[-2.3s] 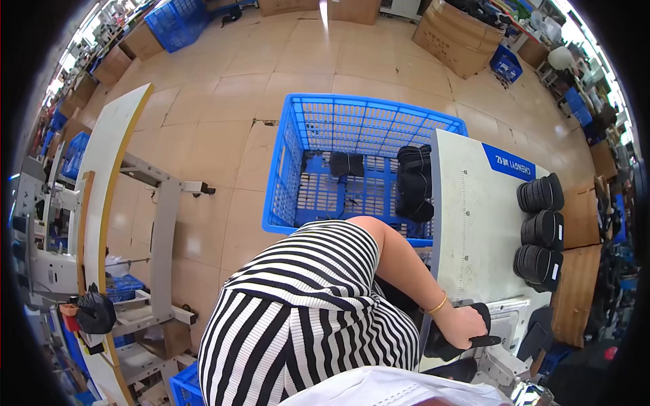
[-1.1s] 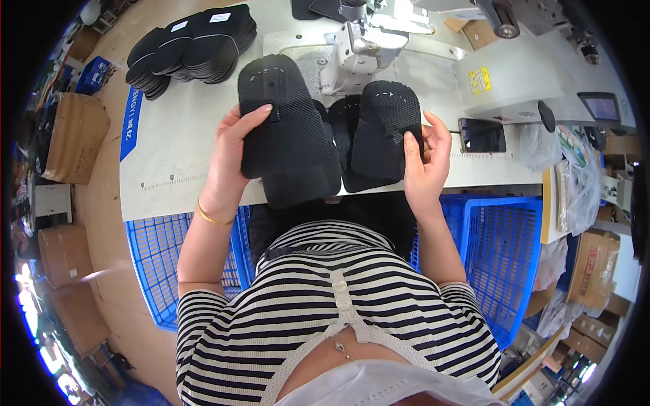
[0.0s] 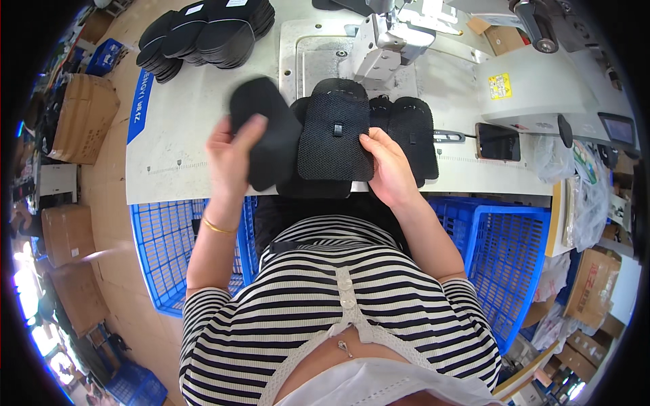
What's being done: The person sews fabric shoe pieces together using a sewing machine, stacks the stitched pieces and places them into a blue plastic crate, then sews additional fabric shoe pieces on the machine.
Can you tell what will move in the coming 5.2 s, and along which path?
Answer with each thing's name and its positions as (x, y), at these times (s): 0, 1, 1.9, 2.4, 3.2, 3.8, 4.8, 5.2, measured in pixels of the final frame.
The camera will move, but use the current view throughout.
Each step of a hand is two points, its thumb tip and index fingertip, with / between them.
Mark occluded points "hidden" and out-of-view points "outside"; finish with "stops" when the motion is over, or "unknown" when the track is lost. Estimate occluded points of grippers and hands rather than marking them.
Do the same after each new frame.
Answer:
black fabric shoe piece: (264, 130) (321, 115) (343, 55) (344, 42) (360, 27) (354, 21) (351, 27) (344, 37)
left hand: (257, 119)/(257, 113) (313, 94)/(305, 74) (348, 20)/(341, 7) (346, 3)/outside (349, 73)/(371, 53) (345, 64)/(370, 38) (327, 26)/(349, 8) (340, 83)/(375, 54)
right hand: (364, 134)/(354, 133) (368, 160)/(368, 157) (390, 88)/(374, 86) (393, 67)/(375, 72) (374, 86)/(359, 58) (363, 79)/(355, 43) (362, 74)/(358, 40) (370, 88)/(358, 65)

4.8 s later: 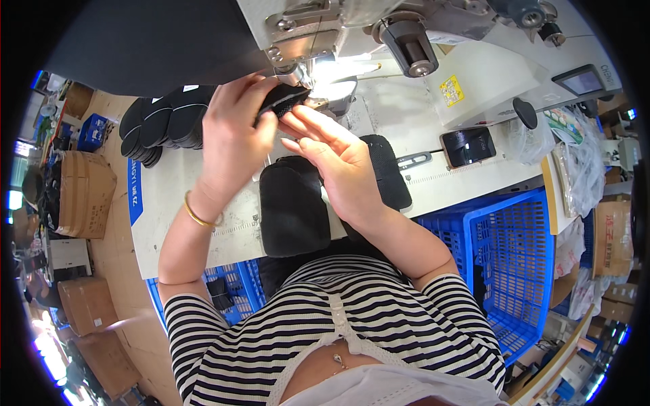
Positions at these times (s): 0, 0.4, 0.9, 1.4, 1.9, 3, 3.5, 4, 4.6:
black fabric shoe piece: (281, 99) (276, 114) (275, 130) (274, 118) (245, 101) (275, 87) (280, 118) (271, 100) (280, 101)
left hand: (261, 105)/(273, 83) (286, 155)/(304, 123) (295, 185)/(306, 157) (295, 162)/(309, 140) (287, 129)/(297, 106) (286, 119)/(295, 95) (284, 157)/(296, 130) (300, 147)/(314, 119) (302, 135)/(297, 100)
right hand: (301, 142)/(293, 107) (310, 153)/(297, 133) (321, 166)/(306, 170) (329, 147)/(316, 158) (326, 111)/(308, 126) (310, 145)/(298, 158) (309, 163)/(299, 146) (319, 142)/(305, 138) (320, 130)/(304, 130)

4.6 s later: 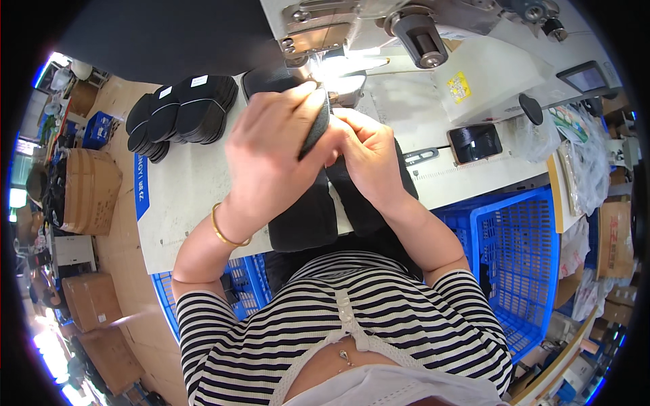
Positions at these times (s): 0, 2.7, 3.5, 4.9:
black fabric shoe piece: hidden (311, 179) (278, 177) (284, 149)
left hand: (311, 127)/(307, 92) (309, 168)/(290, 153) (268, 164)/(267, 146) (281, 130)/(267, 109)
right hand: (329, 122)/(314, 123) (356, 184)/(377, 150) (345, 136)/(354, 119) (342, 174)/(335, 166)

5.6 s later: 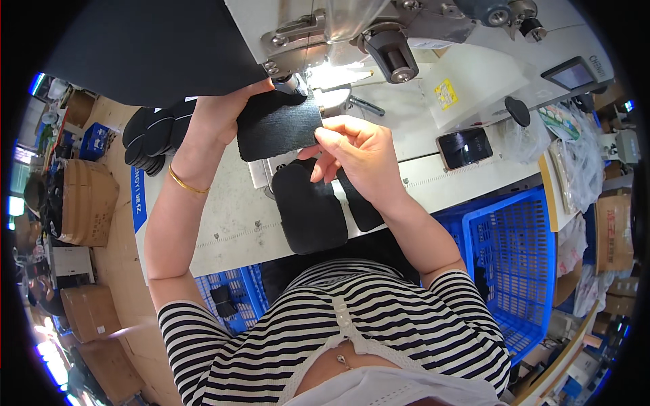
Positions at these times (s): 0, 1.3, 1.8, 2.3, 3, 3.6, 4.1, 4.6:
black fabric shoe piece: (279, 124) (271, 100) (258, 93) (274, 117) (276, 134) (246, 115) (223, 115) (270, 117)
left hand: (271, 80)/(264, 71) (281, 139)/(292, 111) (283, 134)/(293, 109) (275, 153)/(292, 129) (298, 181)/(313, 175) (291, 145)/(297, 126) (285, 129)/(294, 102) (254, 142)/(275, 117)
right hand: (320, 132)/(311, 130) (292, 156)/(284, 116) (291, 151)/(285, 108) (298, 158)/(282, 136) (319, 171)/(312, 179) (319, 124)/(306, 139) (323, 135)/(308, 143) (287, 154)/(283, 157)

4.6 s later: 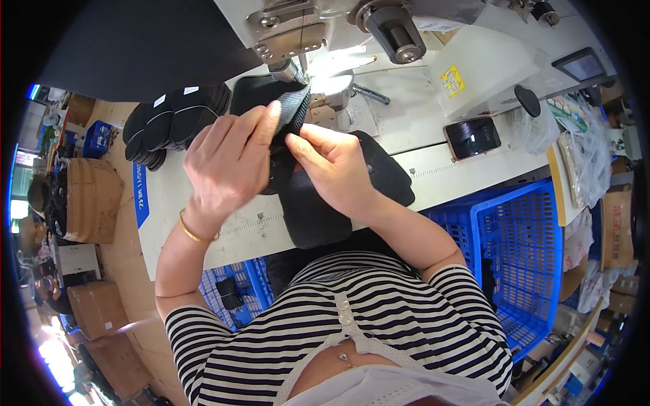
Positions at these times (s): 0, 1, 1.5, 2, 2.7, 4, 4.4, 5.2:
black fabric shoe piece: (269, 107) (265, 94) (283, 121) hidden hidden hidden hidden hidden
black fabric shoe piece: (313, 208) (313, 208) (313, 208) (313, 208) (283, 176) (276, 118) (276, 112) (278, 100)
black mesh shoe piece: (384, 171) (384, 171) (384, 171) (364, 177) (304, 160) hidden hidden hidden
left hand: (252, 133)/(273, 106) (294, 137)/(304, 101) (228, 100)/(226, 92) (292, 178)/(263, 162) (275, 165)/(261, 141) (265, 69)/(256, 59) (256, 74)/(243, 56) (282, 146)/(297, 116)
right hand: (288, 144)/(284, 147) (308, 120)/(297, 133) (373, 168)/(391, 136) (371, 177)/(386, 156) (335, 178)/(327, 169) (324, 120)/(312, 123) (317, 120)/(305, 118) (306, 156)/(284, 128)

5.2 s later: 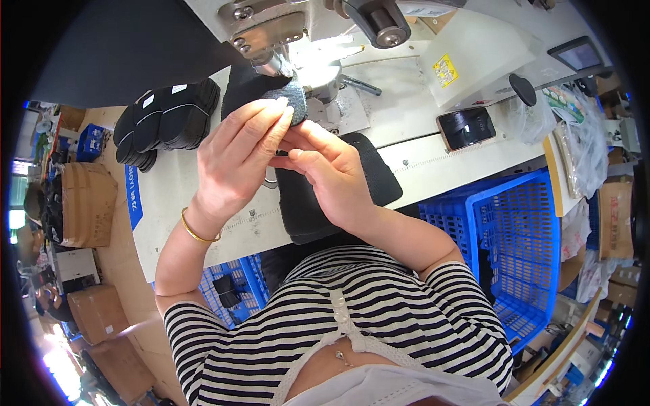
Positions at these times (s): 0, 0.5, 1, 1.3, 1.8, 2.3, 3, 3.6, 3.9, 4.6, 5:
black fabric shoe piece: (264, 94) (245, 81) (235, 78) (264, 107) (257, 109) (258, 124) (233, 101) (204, 103) (216, 108) (254, 102) (256, 115)
left hand: (271, 142)/(284, 111) (266, 122)/(277, 88) (275, 114)/(281, 91) (244, 111)/(267, 84) (281, 138)/(294, 102) (287, 178)/(300, 150) (271, 132)/(283, 110) (274, 112)/(279, 87) (282, 117)/(284, 88) (229, 112)/(240, 79) (275, 165)/(288, 127)
right hand: (294, 151)/(272, 123) (276, 136)/(267, 91) (280, 134)/(271, 89) (283, 129)/(268, 96) (299, 143)/(280, 129) (313, 150)/(300, 159) (307, 105)/(303, 133) (309, 120)/(294, 133) (305, 123)/(292, 134) (310, 132)/(296, 138) (299, 148)/(286, 140)

